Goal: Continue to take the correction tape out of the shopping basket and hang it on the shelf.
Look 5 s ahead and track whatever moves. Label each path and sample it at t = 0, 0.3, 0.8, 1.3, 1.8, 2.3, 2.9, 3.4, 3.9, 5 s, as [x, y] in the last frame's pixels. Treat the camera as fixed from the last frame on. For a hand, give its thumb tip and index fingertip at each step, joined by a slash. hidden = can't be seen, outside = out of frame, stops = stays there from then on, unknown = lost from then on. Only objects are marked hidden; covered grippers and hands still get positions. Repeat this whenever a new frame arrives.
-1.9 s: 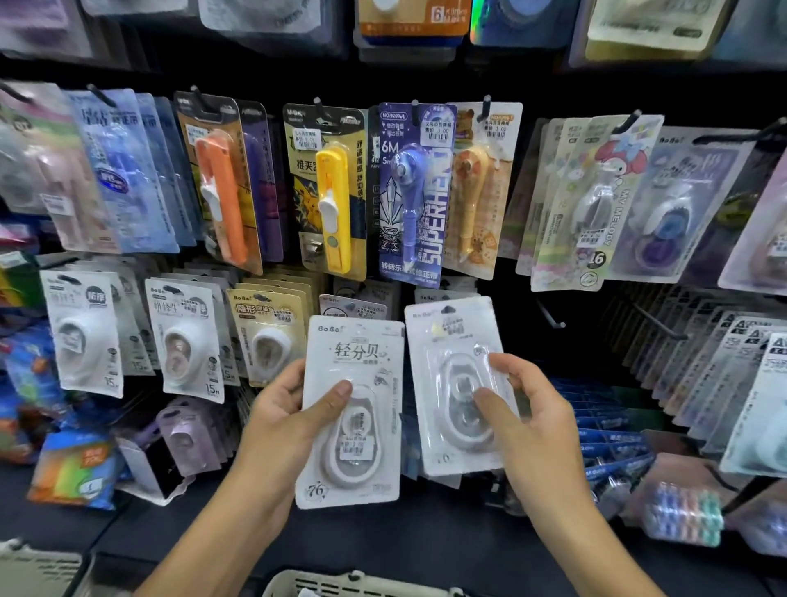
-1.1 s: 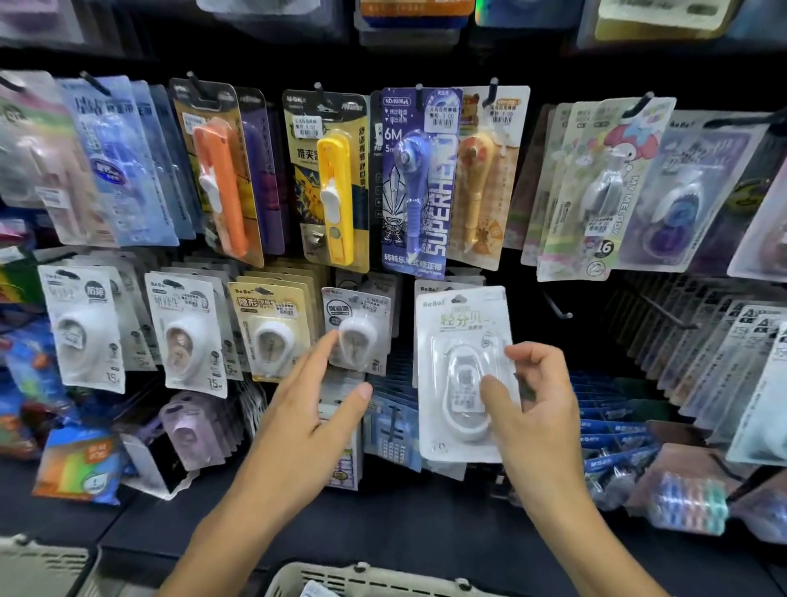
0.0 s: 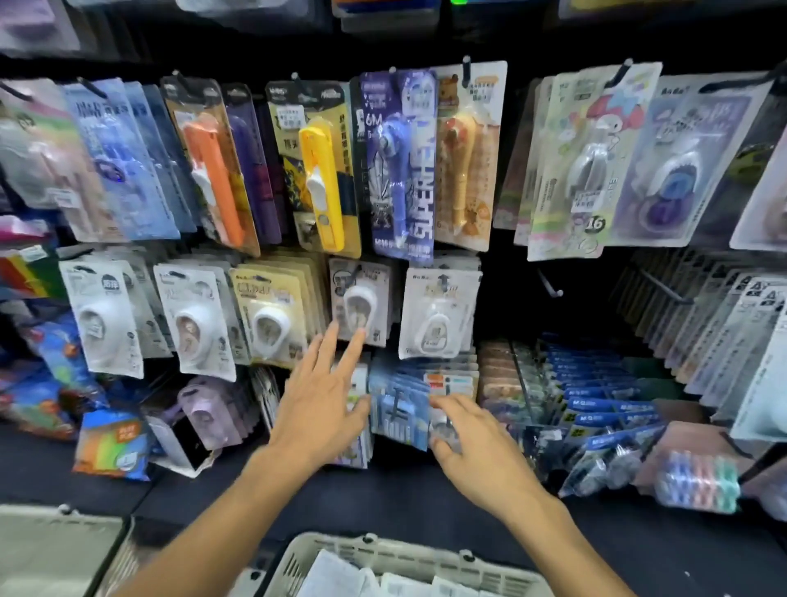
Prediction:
white correction tape pack: hidden hidden outside outside outside [420, 580] [372, 591] [379, 587] outside outside
left hand: [370, 389]/[357, 322] outside/[349, 532] outside outside outside [406, 520]/[412, 534] outside/[371, 571] outside/[380, 569] outside/[384, 583] outside
right hand: [431, 430]/[426, 390] outside outside outside outside [428, 596]/[423, 574] outside [495, 573]/[488, 582] outside [460, 584]/outside

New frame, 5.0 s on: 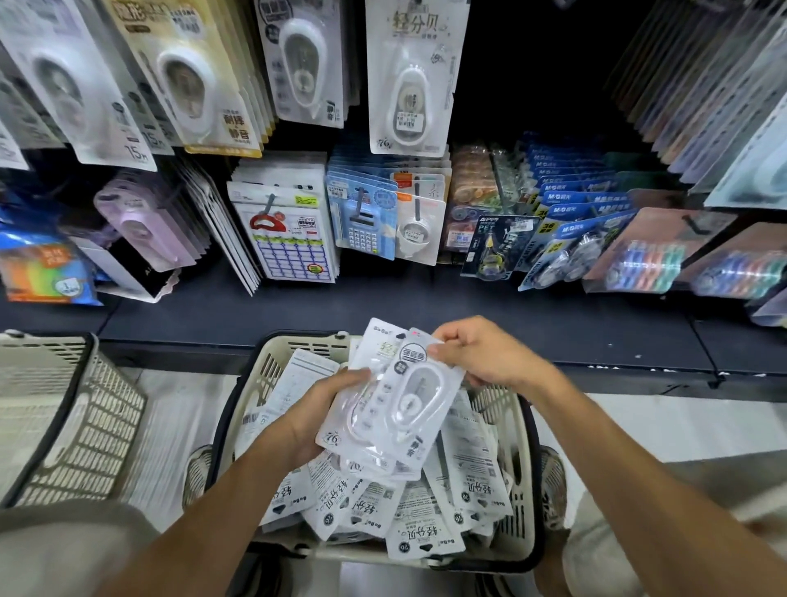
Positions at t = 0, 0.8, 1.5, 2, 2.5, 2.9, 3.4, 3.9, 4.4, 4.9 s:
white correction tape pack: [366, 463] [345, 439] [318, 427] [342, 351] [288, 182] [299, 187] [291, 196] [314, 223] [186, 181] [133, 167]
white correction tape pack: [363, 388] [318, 401] [283, 390] [299, 313] [184, 65] [216, 89] [210, 127] [281, 163] [111, 67] [40, 26]
small correction tape pack: [408, 400] [339, 366] [298, 356] [312, 262] outside outside [216, 13] [267, 18] [287, 17] [246, 18]
white correction tape pack: hidden [441, 449] [398, 411] [404, 407] [444, 57] [418, 76] [420, 48] outside stops
left hand: [378, 381]/[386, 382] [346, 365]/[332, 359] [304, 350]/[283, 343] [322, 271]/[302, 254] [226, 7]/[232, 19] [248, 33]/[254, 27] [254, 46]/[230, 32] [263, 37]/[288, 62] outside outside
right hand: [426, 352]/[428, 363] [467, 417]/[460, 413] [411, 424]/[426, 384] [419, 413]/[428, 375] [443, 118]/[434, 99] [428, 119]/[418, 108] [423, 127]/[472, 87] [293, 60]/[314, 41] [316, 55]/[324, 9] [270, 34]/outside

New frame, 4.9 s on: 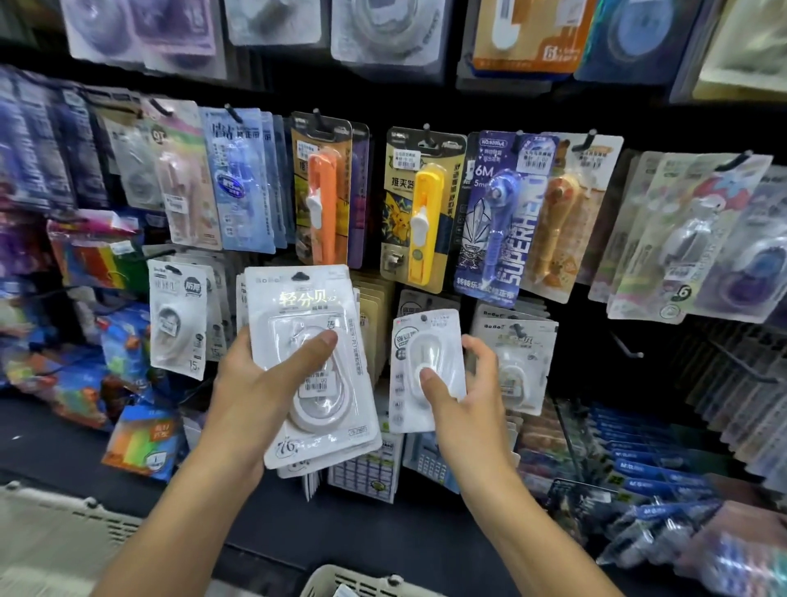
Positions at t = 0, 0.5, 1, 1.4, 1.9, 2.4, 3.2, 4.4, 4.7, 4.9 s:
white correction tape pack: [330, 458] [403, 505] [410, 402] [418, 403] [518, 394] [517, 399] hidden hidden hidden hidden
white correction tape pack: hidden hidden [429, 323] [433, 316] [435, 412] [413, 383] [516, 403] [500, 359] stops
white correction tape pack: [310, 367] [397, 401] [536, 394] [526, 390] hidden hidden hidden hidden hidden hidden
small correction tape pack: [425, 370] [416, 325] stops
left hand: [339, 338]/[311, 318] [419, 387]/[403, 359] [417, 391]/[399, 356] [429, 390]/[404, 355] [443, 395]/[430, 366] [412, 369]/[407, 345] [403, 379]/[390, 324] outside outside outside
right hand: [426, 361]/[452, 335] [405, 422]/[426, 373] [535, 407]/[566, 368] [525, 426]/[537, 391] [524, 403]/[556, 374] [515, 424]/[531, 380] [511, 418]/[527, 381] outside outside outside

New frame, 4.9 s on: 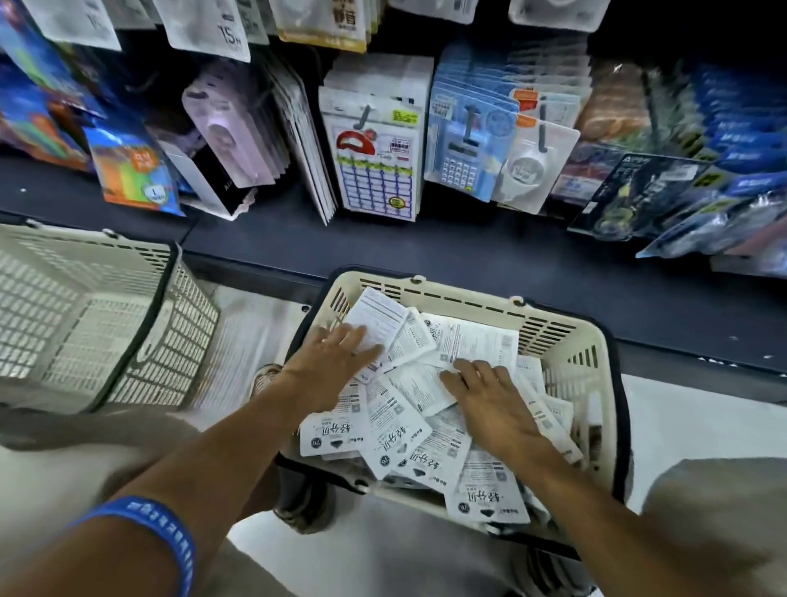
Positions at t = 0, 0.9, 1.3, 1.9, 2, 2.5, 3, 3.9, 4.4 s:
small correction tape pack: [374, 327] [389, 300] [367, 277] [388, 343] [440, 386] [401, 359] [364, 362] [398, 425] [376, 390]
white correction tape pack: hidden hidden [490, 346] [449, 327] [464, 317] [362, 273] [324, 277] [428, 301] [378, 276]
white correction tape pack: [424, 386] [439, 360] [512, 232] [511, 219] [523, 222] [425, 264] [377, 279] [445, 331] [397, 364]
white correction tape pack: hidden hidden hidden hidden hidden [522, 431] [517, 409] [480, 389] [410, 308]
left hand: [327, 374]/[382, 337] [368, 285]/[375, 280] [344, 243]/[351, 245] [408, 245]/[447, 282] [449, 280]/[452, 284] [383, 253]/[400, 258] [376, 287]/[345, 268] [441, 358]/[449, 310] [420, 325]/[401, 283]
right hand: [476, 401]/[444, 367] [481, 360]/[465, 319] [529, 298]/[507, 299] [489, 287]/[471, 280] [497, 284]/[482, 276] [448, 317]/[447, 338] [478, 398]/[493, 376] [478, 335]/[489, 299] [546, 391]/[514, 358]

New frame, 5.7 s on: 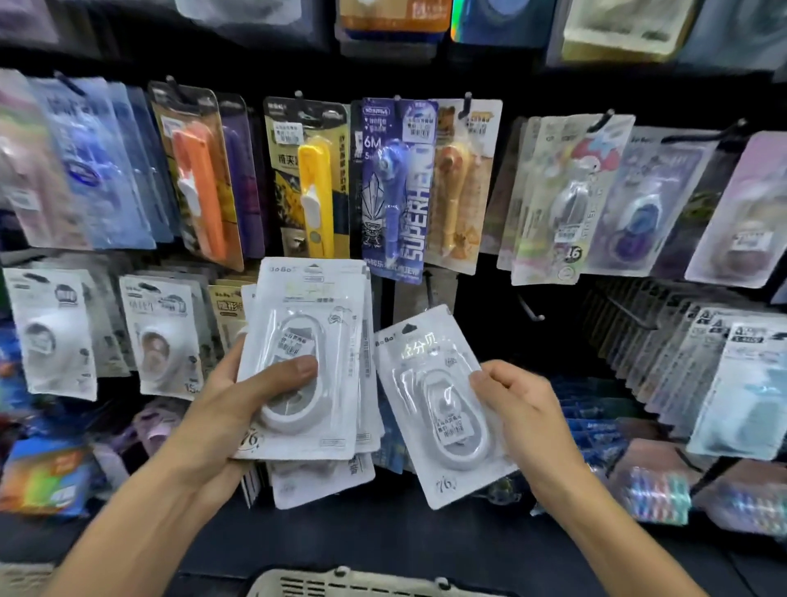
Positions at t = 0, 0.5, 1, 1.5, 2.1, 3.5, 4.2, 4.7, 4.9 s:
small correction tape pack: [320, 478] [333, 498] [366, 521] [336, 502] [316, 486] [340, 513] [261, 435] [318, 426] [307, 422]
white correction tape pack: hidden hidden hidden hidden [266, 357] [356, 434] [322, 399] [403, 387] [429, 389]
white correction tape pack: [366, 382] [276, 361] [353, 468] [341, 390] [326, 368] [409, 365] [443, 386] hidden hidden
white correction tape pack: [303, 359] [326, 384] [385, 386] [439, 382] [439, 383] hidden hidden hidden hidden
white correction tape pack: [443, 406] [421, 331] [421, 331] hidden hidden hidden hidden hidden hidden
left hand: [310, 382]/[308, 334] [344, 412]/[323, 353] [375, 411]/[361, 371] [349, 404]/[331, 357] [322, 381]/[314, 353] [383, 409]/[370, 372] [295, 363]/[297, 352] [333, 370]/[329, 355] [323, 373]/[316, 351]
right hand: [474, 369]/[468, 399] [420, 357]/[445, 349] [425, 391]/[445, 357] [442, 404]/[458, 370] [444, 402]/[450, 373] [413, 390]/[433, 350] [449, 394]/[449, 352] [420, 382]/[443, 354] [449, 378]/[460, 346]

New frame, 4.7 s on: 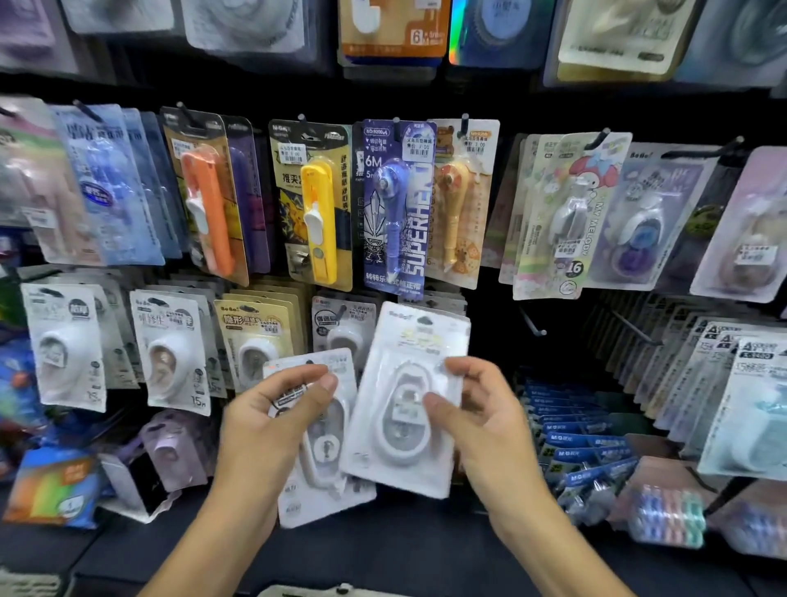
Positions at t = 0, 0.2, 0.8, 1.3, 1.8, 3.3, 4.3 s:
small correction tape pack: [320, 439] [309, 435] [403, 411] [340, 372] [341, 342] stops
white correction tape pack: [406, 400] [432, 403] [434, 340] stops
white correction tape pack: hidden hidden hidden hidden hidden outside [340, 529]
left hand: [333, 385]/[330, 369] [324, 387]/[317, 366] [380, 396]/[353, 331] [287, 402]/[277, 337] [282, 425]/[274, 365] outside [357, 565]/[357, 561]
right hand: [420, 396]/[442, 369] [450, 392]/[461, 360] [407, 418]/[429, 385] [338, 371]/[355, 344] [361, 401]/[373, 359] outside outside

